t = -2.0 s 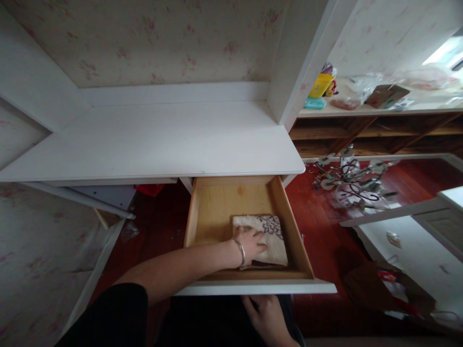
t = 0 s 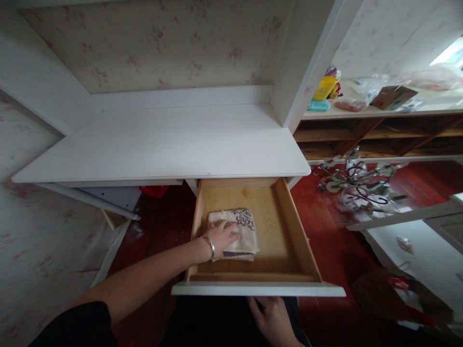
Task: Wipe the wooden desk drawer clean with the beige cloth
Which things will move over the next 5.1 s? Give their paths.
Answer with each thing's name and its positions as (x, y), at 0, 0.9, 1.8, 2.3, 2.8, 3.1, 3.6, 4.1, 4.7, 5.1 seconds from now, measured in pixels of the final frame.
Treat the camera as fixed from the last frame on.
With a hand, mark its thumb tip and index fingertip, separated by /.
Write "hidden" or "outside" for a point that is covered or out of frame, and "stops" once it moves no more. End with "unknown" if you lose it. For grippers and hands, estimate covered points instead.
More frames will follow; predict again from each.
beige patterned cloth: (234, 233) (265, 207) (225, 237) (232, 203) (265, 208) (271, 243) (227, 243) (226, 202) (264, 204) (268, 235)
left hand: (222, 257)/(241, 237) (261, 228)/(274, 213) (211, 255)/(231, 243) (225, 220)/(240, 206) (261, 228)/(274, 216) (264, 266)/(281, 254) (216, 259)/(232, 253) (215, 224)/(232, 207) (264, 225)/(274, 209) (268, 263)/(278, 247)

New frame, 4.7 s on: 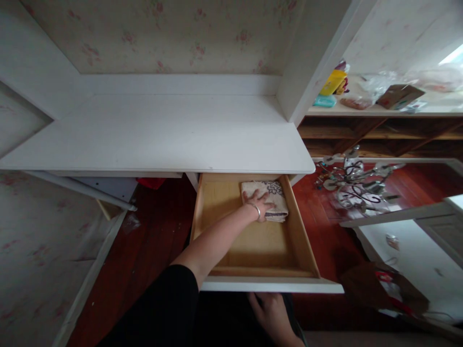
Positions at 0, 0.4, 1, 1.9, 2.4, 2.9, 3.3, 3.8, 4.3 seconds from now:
beige patterned cloth: (265, 200) (268, 231) (228, 237) (261, 200) (272, 238) (230, 237) (225, 202) (226, 198) (232, 197)
left hand: (265, 222)/(275, 206) (267, 259)/(277, 243) (210, 264)/(234, 250) (260, 218)/(272, 206) (267, 263)/(282, 253) (221, 265)/(239, 248) (217, 220)/(232, 206) (225, 219)/(232, 203) (226, 207)/(231, 194)

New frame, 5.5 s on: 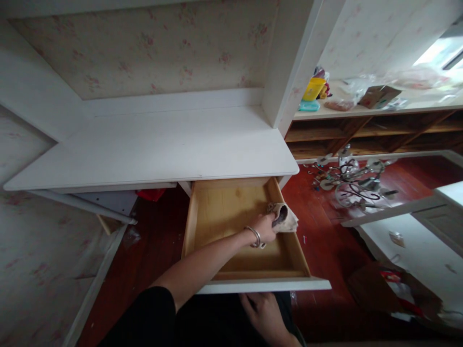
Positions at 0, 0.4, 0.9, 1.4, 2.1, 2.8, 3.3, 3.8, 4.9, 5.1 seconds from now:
beige patterned cloth: hidden (265, 266) (197, 242) (213, 204) (243, 207) (275, 210) (251, 260) (201, 231) (214, 198) (236, 192)

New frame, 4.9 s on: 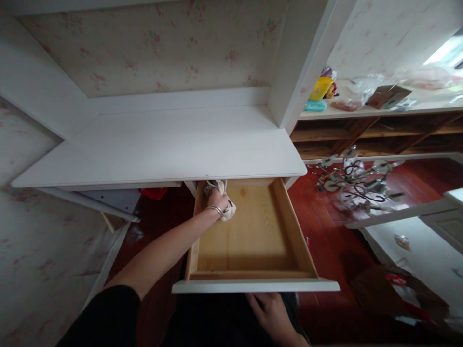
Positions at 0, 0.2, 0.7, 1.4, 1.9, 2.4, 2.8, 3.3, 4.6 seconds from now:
beige patterned cloth: (219, 198) (242, 192) (283, 236) (205, 236) (215, 197) (199, 196) (198, 241) (247, 272) (287, 195)
left hand: (230, 196)/(226, 189) (251, 197)/(247, 189) (275, 252)/(285, 245) (203, 238)/(204, 239) (215, 202)/(222, 199) (198, 199)/(208, 194) (177, 250)/(202, 240) (234, 279)/(242, 279) (281, 198)/(294, 193)

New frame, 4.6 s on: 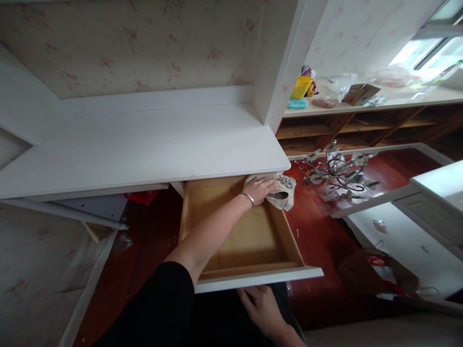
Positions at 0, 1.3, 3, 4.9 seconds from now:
beige patterned cloth: (273, 190) (180, 259) (230, 243) hidden
wooden drawer with white front: (236, 230) (236, 230) (230, 207) (224, 181)
left hand: (268, 193)/(280, 187) (179, 261)/(185, 263) (237, 257)/(248, 241) unknown
right hand: (241, 288)/(238, 299) (239, 292)/(236, 300) (234, 244)/(230, 238) (276, 146)/(279, 146)

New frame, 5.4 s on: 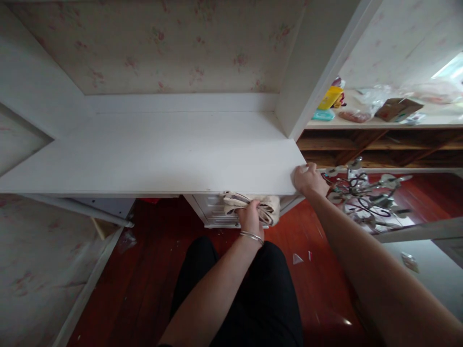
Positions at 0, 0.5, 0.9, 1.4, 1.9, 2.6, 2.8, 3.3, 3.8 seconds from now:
beige patterned cloth: (251, 208) (271, 216) (215, 215) (235, 209) (229, 210) (220, 211) (252, 212) (251, 216) (211, 215)
left hand: (259, 201)/(253, 198) (271, 211)/(267, 211) (219, 210)/(214, 208) (240, 202)/(237, 197) unknown

